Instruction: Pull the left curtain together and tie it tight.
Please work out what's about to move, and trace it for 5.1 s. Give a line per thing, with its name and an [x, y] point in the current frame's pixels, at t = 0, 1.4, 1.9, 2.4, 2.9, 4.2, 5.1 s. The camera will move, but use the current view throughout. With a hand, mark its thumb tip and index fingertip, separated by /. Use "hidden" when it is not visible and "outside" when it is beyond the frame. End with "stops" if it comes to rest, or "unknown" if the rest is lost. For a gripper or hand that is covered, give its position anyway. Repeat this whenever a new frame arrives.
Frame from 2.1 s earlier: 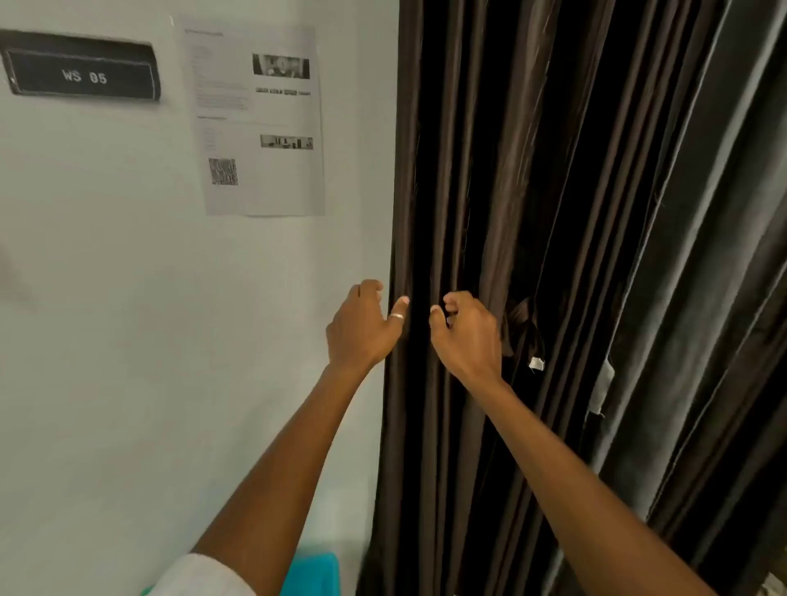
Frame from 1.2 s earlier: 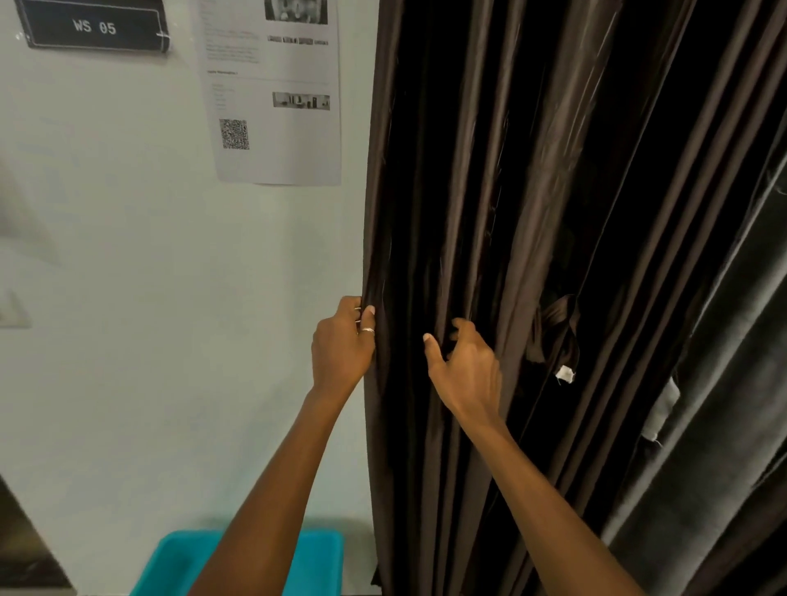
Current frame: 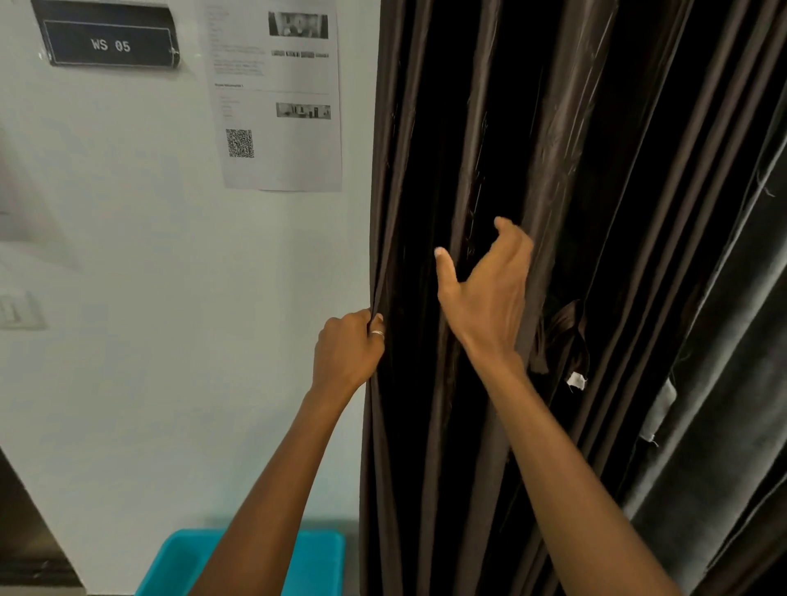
dark brown curtain: [445, 292] [461, 300] [464, 294] [459, 283] [436, 285] [447, 295] [454, 290]
left hand: [376, 314]/[373, 342] [399, 363]/[396, 384] [407, 323]/[398, 332] [392, 326]/[390, 341] [390, 329]/[387, 339] [417, 321]/[420, 332] [437, 327]/[436, 354]
right hand: [445, 248]/[498, 222] [400, 383]/[416, 342] [399, 397]/[412, 342] [528, 189]/[607, 156] [471, 349]/[480, 310] [444, 374]/[452, 337] [480, 309]/[500, 290]

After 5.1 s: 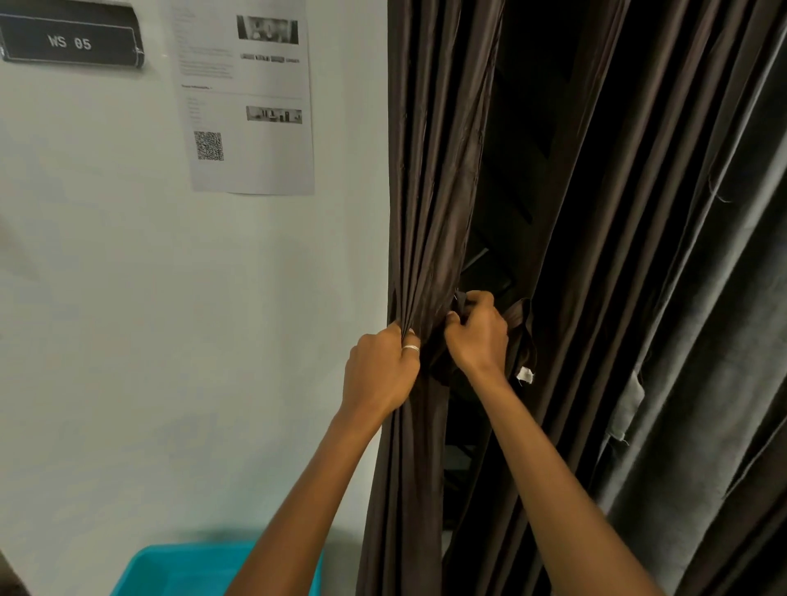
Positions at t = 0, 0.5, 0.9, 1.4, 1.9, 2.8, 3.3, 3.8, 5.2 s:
dark brown curtain: [424, 292] [419, 293] [422, 292] [430, 296] [422, 297] [431, 290] [451, 289] [440, 293] [439, 293]
brown fabric tieback: hidden hidden hidden hidden hidden hidden [367, 338] hidden [446, 339]
left hand: [408, 329]/[407, 355] [426, 335]/[416, 361] [429, 337]/[431, 351] [427, 335]/[418, 363] [431, 333]/[424, 358] [352, 276]/[375, 281] [398, 306]/[408, 322] [407, 295]/[398, 301] [444, 287]/[443, 318]
right hand: [451, 311]/[470, 292] [436, 307]/[413, 303] [404, 310]/[414, 290] [458, 311]/[462, 305] [450, 281]/[417, 296] [438, 327]/[432, 304] [458, 322]/[456, 304] [449, 308]/[454, 315] [473, 318]/[460, 305]

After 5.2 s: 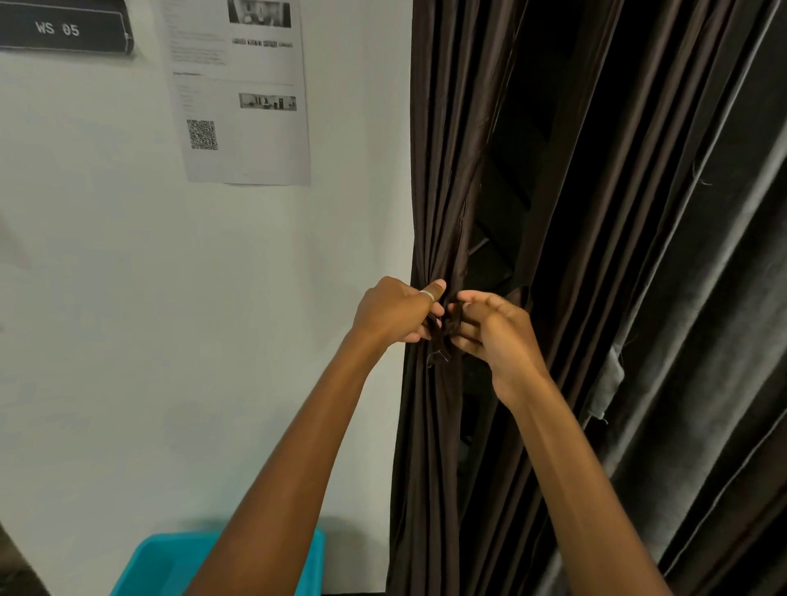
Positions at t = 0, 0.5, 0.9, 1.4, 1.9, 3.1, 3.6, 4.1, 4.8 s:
brown fabric tieback: [443, 329] [434, 318] [440, 323] [443, 325] [441, 319] [433, 297] [445, 302] [447, 313] [438, 311]
left hand: [440, 276]/[440, 308] [435, 298]/[441, 302] [434, 302]/[438, 306] [441, 308]/[439, 320] [440, 296]/[443, 307] [434, 313]/[428, 287] [435, 310]/[435, 297] [441, 309]/[437, 319] [426, 299]/[425, 310]
right hand: [470, 307]/[457, 294] [426, 327]/[445, 291] [434, 343]/[441, 293] [429, 346]/[440, 295] [444, 337]/[450, 318] [442, 289]/[437, 282] [448, 281]/[453, 273] [449, 323]/[456, 320] [414, 333]/[430, 327]

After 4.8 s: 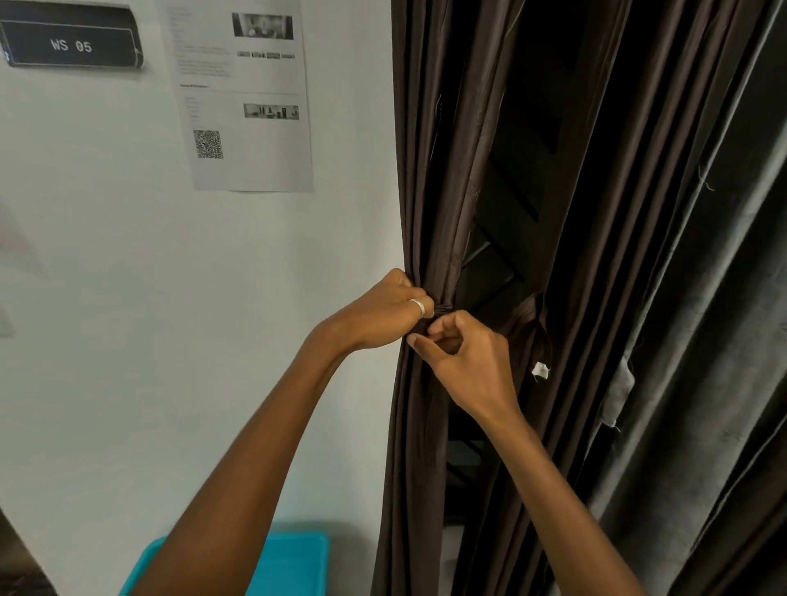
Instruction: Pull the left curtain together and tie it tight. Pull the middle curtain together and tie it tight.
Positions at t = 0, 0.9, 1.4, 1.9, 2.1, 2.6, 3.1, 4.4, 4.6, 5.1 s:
dark brown curtain: [588, 295] [588, 295] [588, 295] [588, 295] [588, 295] [588, 295] [588, 295] [592, 268] [594, 271] [586, 278]
brown fabric tieback: [437, 315] [444, 311] [449, 305] [437, 302] [436, 300] [423, 303] [421, 284] stops
left hand: [425, 302]/[424, 313] [424, 313]/[423, 305] [424, 302]/[418, 290] [422, 297]/[416, 278] [429, 302]/[425, 284] [415, 310]/[411, 287] [455, 325]/[425, 308] [520, 288]/[514, 318] [523, 289]/[509, 293] [512, 303]/[497, 292]
right hand: [413, 336]/[429, 330] [457, 317]/[460, 335] [472, 315]/[458, 327] [449, 306]/[457, 282] [444, 302]/[451, 282] [429, 313]/[429, 296] [494, 323]/[493, 309] [587, 286]/[600, 280] [591, 251]/[610, 243] [581, 316]/[591, 327]

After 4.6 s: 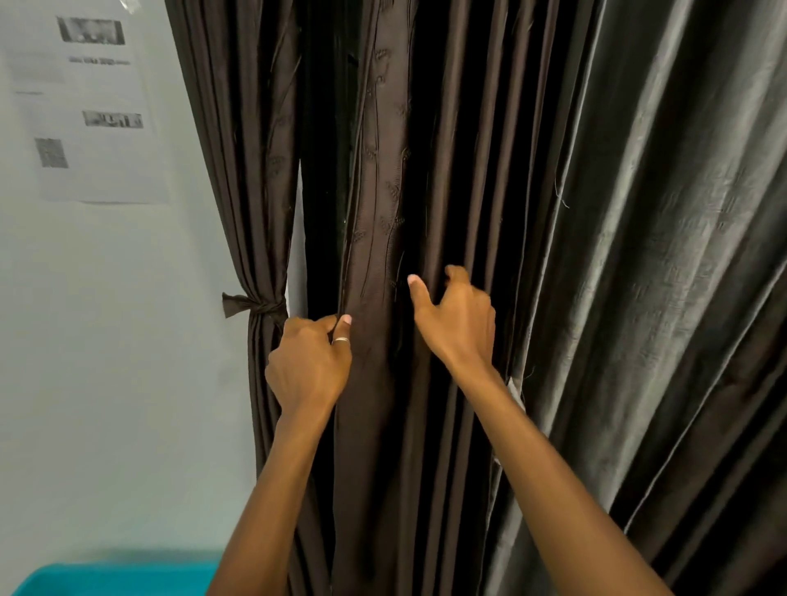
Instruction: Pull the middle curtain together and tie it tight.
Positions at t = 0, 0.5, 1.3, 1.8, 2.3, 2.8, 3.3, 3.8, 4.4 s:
dark brown curtain: [424, 295] [420, 302] [441, 309] [445, 300] [450, 305] [458, 307] [454, 305] [460, 303] [467, 299]
left hand: [343, 314]/[341, 317] [333, 328]/[328, 315] [375, 340]/[382, 329] [372, 328]/[369, 348] [383, 331]/[376, 363] [414, 337]/[406, 366] [416, 329]/[400, 356] [411, 331]/[403, 363] [422, 334]/[411, 367]
right hand: [415, 273]/[453, 264] [427, 344]/[430, 357] [394, 368]/[388, 339] [422, 338]/[417, 300] [453, 260]/[459, 273] [413, 364]/[408, 351] [397, 376]/[397, 380] [471, 235]/[510, 215] [430, 340]/[440, 310]

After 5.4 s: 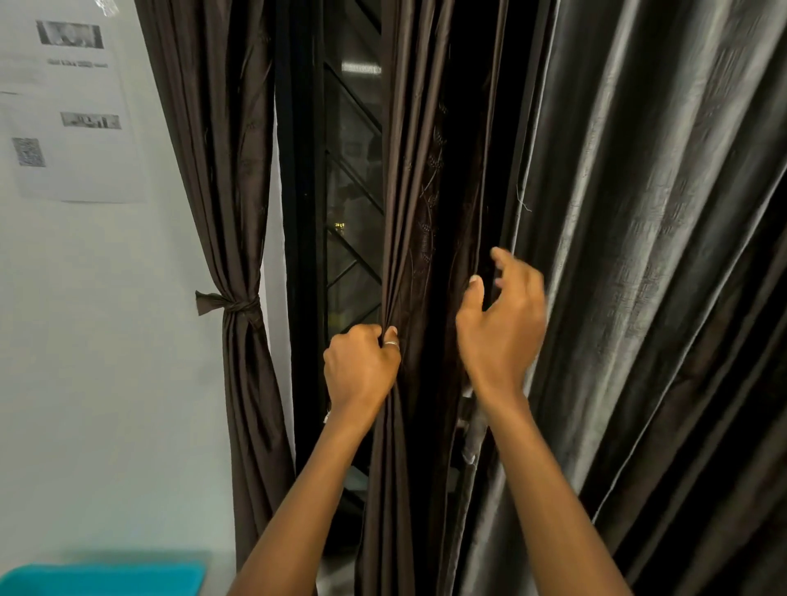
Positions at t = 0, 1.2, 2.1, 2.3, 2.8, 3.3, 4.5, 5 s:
dark brown curtain: [428, 295] [409, 302] [409, 302] [407, 303] [416, 303] [404, 299] [395, 292] [402, 291]
left hand: [392, 327]/[381, 361] [421, 328]/[384, 365] [416, 318]/[395, 351] [408, 314]/[407, 342] [401, 338]/[395, 356] [407, 331]/[389, 359] [364, 334]/[373, 333] [375, 341]/[380, 336]
right hand: [475, 280]/[500, 249] [373, 372]/[377, 358] [386, 369]/[385, 348] [404, 374]/[390, 342] [413, 368]/[399, 338] [375, 372]/[377, 373] [401, 328]/[388, 323] [407, 341]/[395, 327]

